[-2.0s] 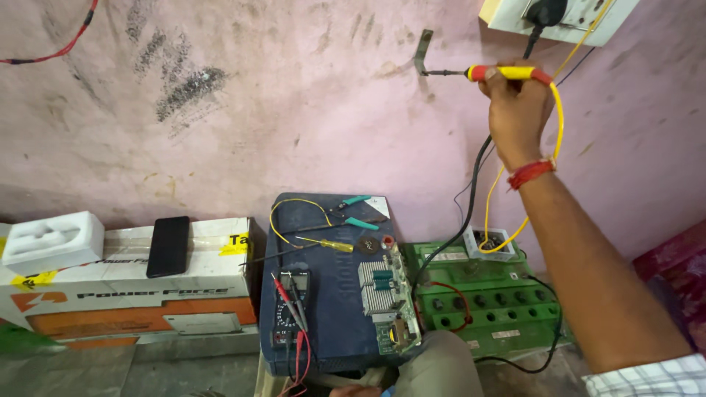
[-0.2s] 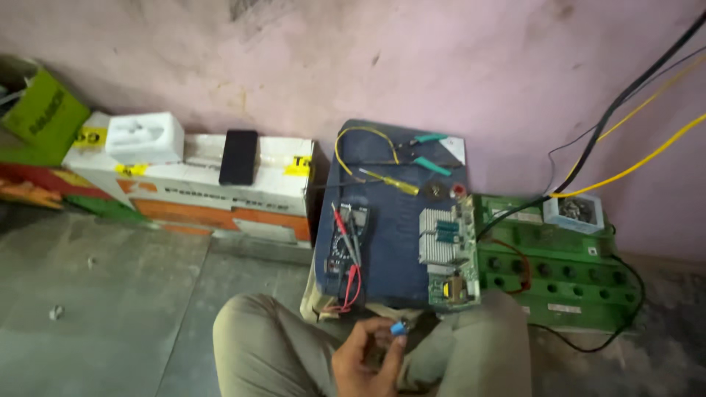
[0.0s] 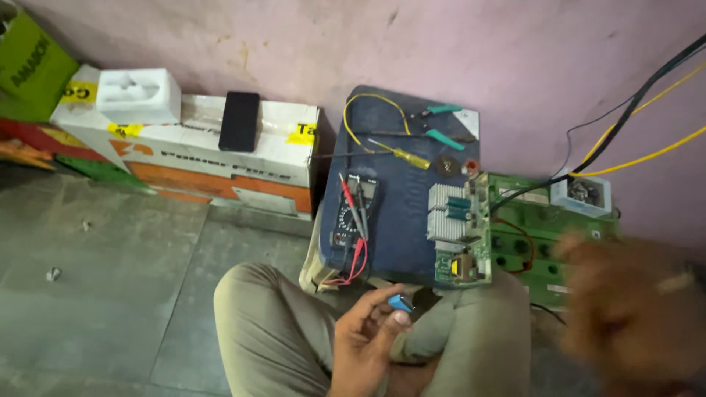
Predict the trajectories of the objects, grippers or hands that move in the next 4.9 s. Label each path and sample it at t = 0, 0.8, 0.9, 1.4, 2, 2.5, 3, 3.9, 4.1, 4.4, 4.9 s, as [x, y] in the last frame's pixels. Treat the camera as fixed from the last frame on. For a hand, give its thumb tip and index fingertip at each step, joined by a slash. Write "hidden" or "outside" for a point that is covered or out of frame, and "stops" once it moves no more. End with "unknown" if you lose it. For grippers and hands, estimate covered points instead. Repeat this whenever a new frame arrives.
small blue electronic component: [400, 303] [405, 332] [405, 332] [416, 316] [389, 246] [385, 239] [378, 239] stops
red multimeter probe: [351, 202] [351, 202] [351, 202] [351, 202] [351, 202] [351, 202] [351, 202] [351, 202] [347, 189] [351, 179] [384, 293]
black and grey multimeter probe: [361, 203] [361, 203] [361, 203] [361, 203] [361, 203] [361, 203] [361, 203] [361, 203] [367, 220] [378, 248] [398, 300]
left hand: [403, 315]/[399, 291] [403, 326]/[404, 318] [401, 328]/[403, 317] [405, 318]/[411, 307] [348, 285]/[344, 276] [326, 264]/[322, 259] [275, 165]/[242, 136] [304, 162]/[302, 156] [301, 203]/[299, 198] [292, 211]/[290, 205] [282, 159]/[246, 123]

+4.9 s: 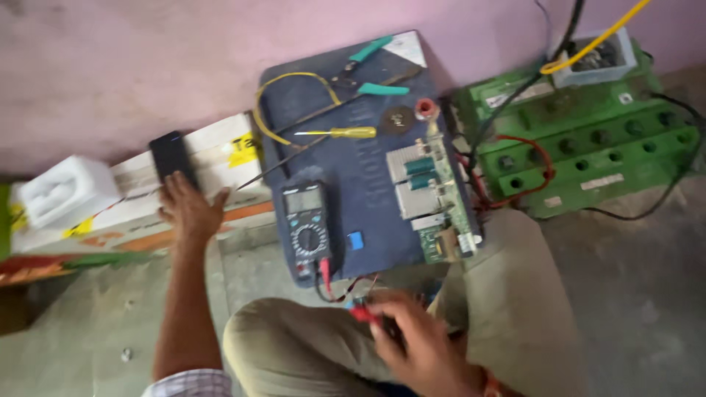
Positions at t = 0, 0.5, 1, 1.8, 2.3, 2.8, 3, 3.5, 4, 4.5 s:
small blue electronic component: [355, 240] [355, 240] [355, 240] [355, 240] [355, 240] [348, 246] hidden hidden hidden [350, 260]
red multimeter probe: [366, 316] [381, 339] [400, 321] [409, 320] [376, 287] [349, 228] [358, 235] [359, 241] [367, 248] [447, 308]
black and grey multimeter probe: [383, 320] [389, 323] [394, 326] [377, 343] [328, 383] [332, 379] [333, 373] [341, 366] [342, 359] [328, 339]
left hand: [230, 192]/[174, 174] [205, 181]/[169, 169] [252, 283]/[247, 272] [393, 359]/[398, 333] [330, 353]/[316, 359] [336, 358]/[319, 362] [338, 352]/[318, 358] [348, 348]/[333, 348] [345, 336]/[334, 334] [342, 325]/[336, 311]
right hand: [375, 326]/[378, 308] [395, 353]/[394, 328] [403, 337]/[407, 318] [412, 343]/[413, 326] [372, 321]/[360, 315] [341, 265]/[336, 255] [352, 266]/[344, 260] [364, 266]/[349, 261] [362, 276]/[348, 269] [424, 329]/[421, 312]

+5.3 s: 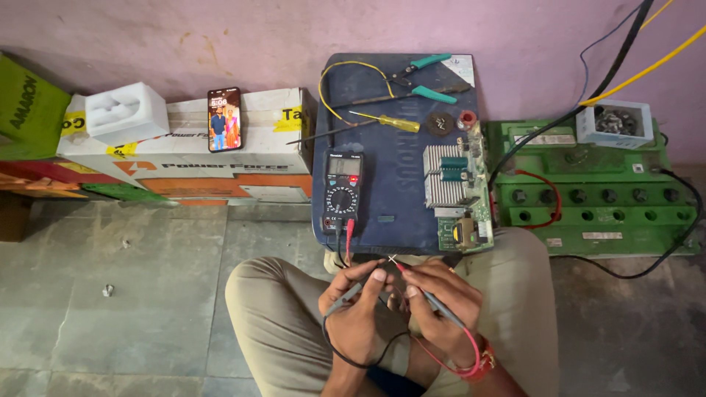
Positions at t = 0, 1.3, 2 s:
red multimeter probe: [424, 290] [422, 237] [416, 239]
black and grey multimeter probe: [350, 292] [374, 260] [371, 258]
left hand: [380, 273]/[379, 263] [382, 237]/[370, 226] [381, 234]/[371, 225]
right hand: [414, 284]/[411, 270] [407, 224]/[409, 212] [403, 229]/[406, 217]

